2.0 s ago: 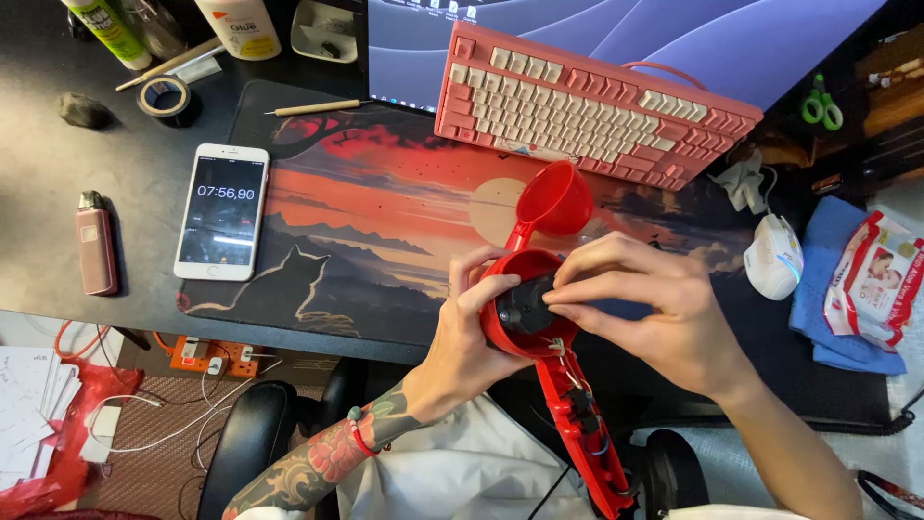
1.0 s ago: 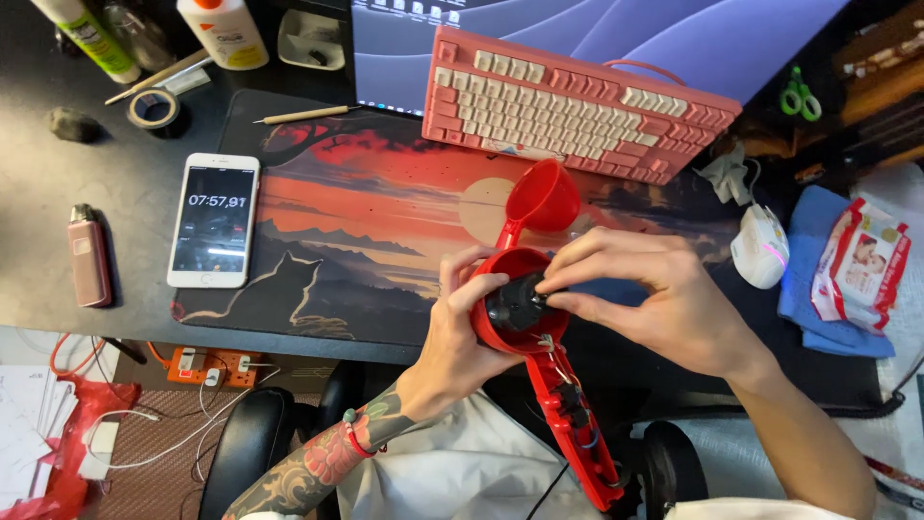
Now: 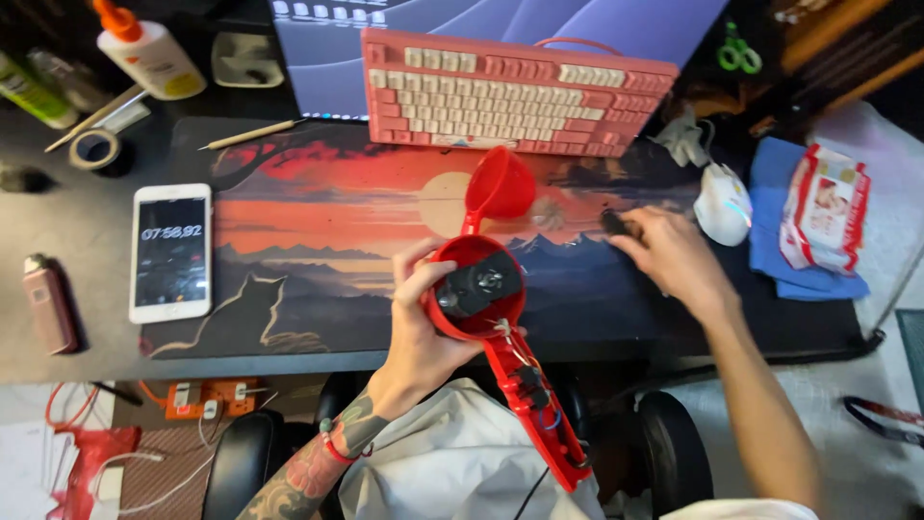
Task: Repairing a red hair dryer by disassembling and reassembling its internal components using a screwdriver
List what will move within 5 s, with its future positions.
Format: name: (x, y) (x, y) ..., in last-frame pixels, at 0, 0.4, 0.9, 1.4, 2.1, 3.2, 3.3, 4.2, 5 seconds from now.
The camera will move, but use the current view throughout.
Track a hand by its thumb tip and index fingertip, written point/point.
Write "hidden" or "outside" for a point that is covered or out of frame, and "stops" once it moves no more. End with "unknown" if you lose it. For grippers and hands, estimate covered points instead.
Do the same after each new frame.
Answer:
red hair dryer body with motor: (491, 318) (491, 318) (487, 319) (489, 320) (492, 319) (487, 311) (487, 313) (489, 314) (476, 302)
black-handled screwdriver: (618, 227) (642, 274) (591, 253) (578, 257) (561, 223) (556, 242) (554, 233) (530, 219) (534, 219)
left hand: (510, 327)/(450, 264) (512, 344)/(449, 266) (511, 342)/(445, 266) (508, 340)/(448, 265) (511, 343)/(450, 263) (506, 336)/(441, 256) (506, 334)/(443, 258) (507, 333)/(447, 256) (501, 327)/(428, 245)
right hand: (610, 241)/(619, 223) (654, 291)/(665, 253) (606, 264)/(607, 232) (569, 284)/(627, 199) (547, 225)/(599, 157) (604, 284)/(614, 198) (607, 264)/(609, 186) (560, 247)/(559, 154) (590, 229)/(593, 167)

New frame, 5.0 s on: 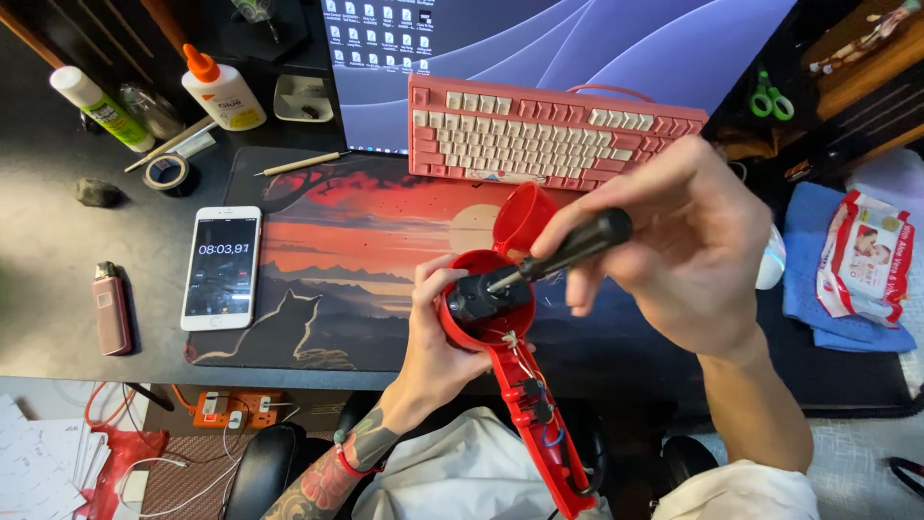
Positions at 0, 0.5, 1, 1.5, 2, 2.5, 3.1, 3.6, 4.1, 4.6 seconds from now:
black-handled screwdriver: (560, 254) (558, 251) (548, 252) (551, 261) (556, 245) (552, 244) (565, 252) (560, 233) (571, 256) (567, 263)
right hand: (612, 266)/(616, 209) (601, 261)/(585, 199) (588, 255)/(554, 209) (564, 284)/(555, 230) (562, 244)/(640, 209) (571, 277)/(599, 191) (566, 258)/(590, 241) (544, 241)/(594, 150) (581, 266)/(620, 217) (585, 260)/(577, 233)

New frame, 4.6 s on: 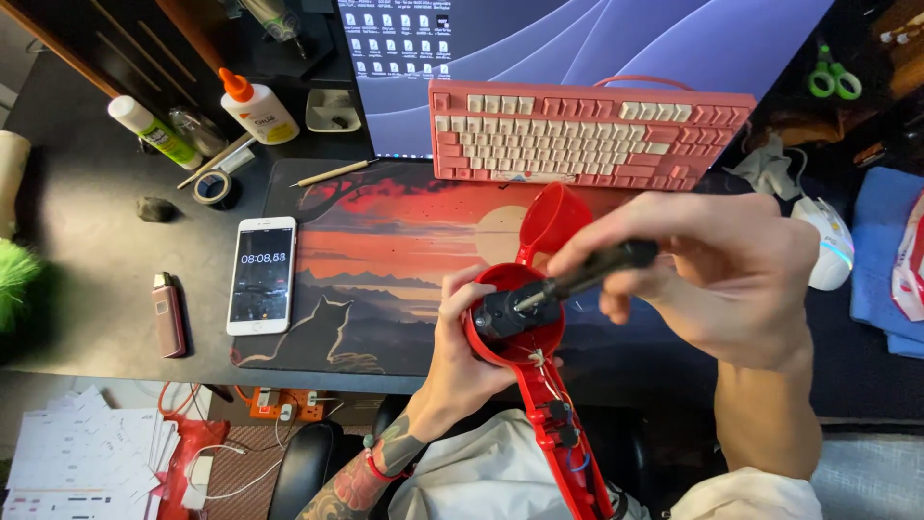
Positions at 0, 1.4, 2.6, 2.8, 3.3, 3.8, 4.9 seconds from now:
red hair dryer body with motor: (527, 344) (533, 344) (491, 338) (476, 338) (482, 342) stops
black-handled screwdriver: (583, 274) (596, 283) hidden hidden (697, 291) stops
translucent gray fan impeller: hidden hidden (606, 248) (608, 251) (495, 296) (473, 308) (476, 305)
left hand: (553, 370)/(486, 284) (557, 371)/(497, 284) (533, 345)/(453, 274) (516, 342)/(436, 277) (518, 347)/(449, 282) (514, 348)/(447, 284) (514, 343)/(450, 277)
right hand: (597, 274)/(590, 244) (620, 276)/(596, 241) (579, 280)/(602, 199) (584, 277)/(613, 211) (503, 330)/(497, 274) (476, 340)/(473, 288) (481, 333)/(454, 280)

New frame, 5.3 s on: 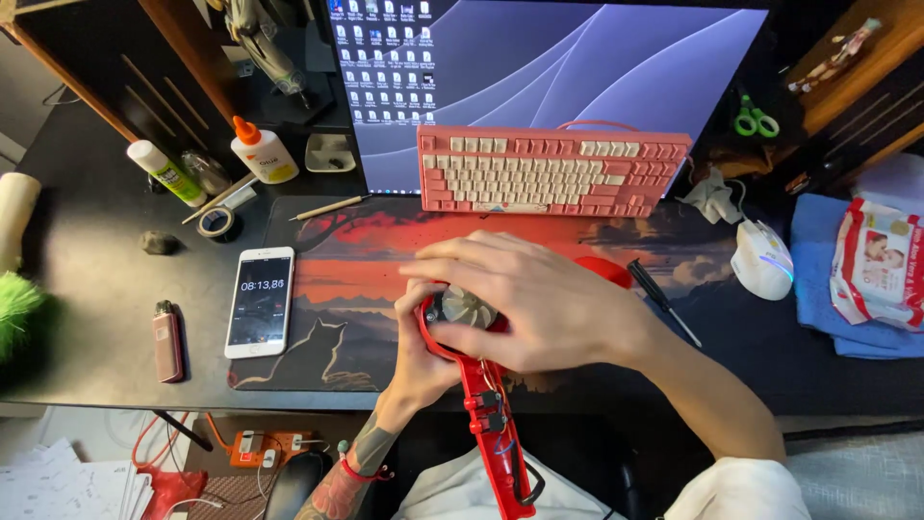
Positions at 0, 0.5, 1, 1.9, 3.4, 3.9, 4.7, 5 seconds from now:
red hair dryer body with motor: (475, 361) (486, 367) (477, 373) (458, 344) (493, 384) (495, 378) (448, 333) (440, 335)
red hair dryer rear cover: (603, 272) (603, 272) (603, 272) (603, 272) (603, 272) (603, 272) (541, 245) (466, 298)
translucent gray fan impeller: (469, 305) hidden hidden (460, 295) (513, 356) (541, 354) (447, 301) (431, 301)
left hand: (486, 351)/(436, 290) (501, 365)/(458, 294) (484, 366)/(436, 297) (488, 364)/(430, 275) (500, 418)/(481, 321) (513, 404)/(498, 316) (470, 348)/(404, 265) (465, 343)/(409, 265)
right hand: (437, 335)/(406, 283) (365, 322)/(421, 327) (353, 321)/(428, 326) (413, 240)/(365, 289) (511, 285)/(466, 344) (526, 259)/(478, 287) (547, 260)/(558, 188) (494, 313)/(494, 221)

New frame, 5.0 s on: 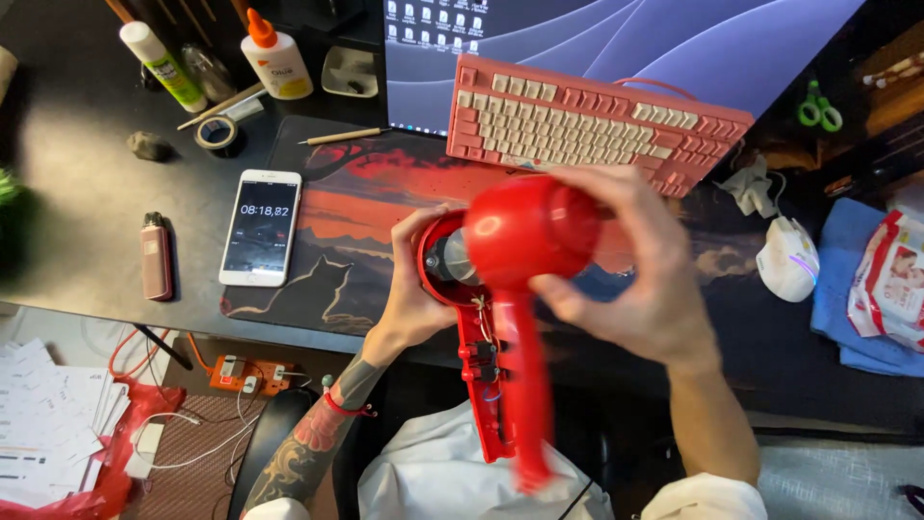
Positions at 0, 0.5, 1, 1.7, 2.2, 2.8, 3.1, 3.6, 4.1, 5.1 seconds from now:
red hair dryer body with motor: (465, 293) (431, 280) (410, 259) (405, 258) (401, 263) (387, 261) (393, 258) (401, 263) (393, 259) (416, 264)
red hair dryer rear cover: (525, 260) (475, 256) (454, 240) (438, 224) (428, 225) (415, 220) (418, 221) (426, 226) (417, 223) (438, 225)
left hand: (489, 305)/(440, 213) (482, 294)/(423, 204) (471, 269)/(403, 186) (468, 249)/(372, 186) (464, 251)/(366, 194) (459, 244)/(347, 191) (458, 243)/(350, 198) (466, 250)/(360, 206) (458, 241)/(353, 199) (468, 252)/(382, 165)
right hand: (542, 280)/(560, 175) (476, 274)/(495, 171) (457, 250)/(468, 149) (506, 400)/(534, 362) (510, 389)/(548, 392) (514, 384)/(506, 385) (543, 388)/(515, 360) (533, 370)/(533, 339) (531, 381)/(521, 340) (413, 213)/(409, 152)

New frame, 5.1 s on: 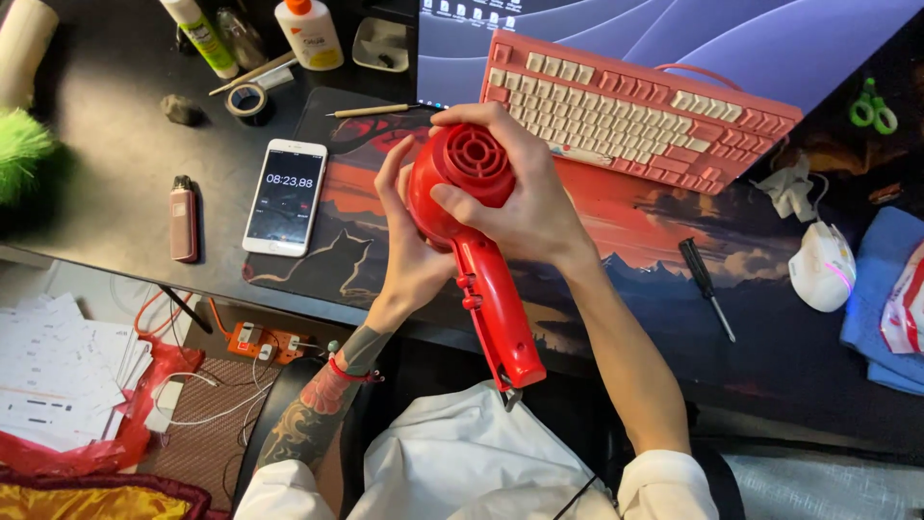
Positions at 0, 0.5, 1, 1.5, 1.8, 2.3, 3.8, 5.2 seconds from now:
red hair dryer body with motor: (437, 243) (437, 243) (432, 243) (425, 236) (422, 232) (422, 229) (542, 273) (539, 268)
red hair dryer rear cover: (465, 202) (462, 195) (453, 196) (450, 195) (444, 184) (450, 191) (566, 242) (568, 254)
left hand: (491, 234)/(410, 140) (491, 241)/(422, 155) (480, 238)/(422, 159) (476, 226)/(420, 145) (472, 236)/(414, 151) (479, 232)/(423, 154) (587, 279)/(523, 202) (586, 293)/(547, 197)
right hand: (439, 189)/(440, 126) (428, 182)/(434, 126) (417, 191)/(422, 133) (416, 186)/(430, 125) (405, 180)/(420, 119) (417, 181)/(431, 123) (526, 200)/(517, 198) (541, 185)/(539, 187)

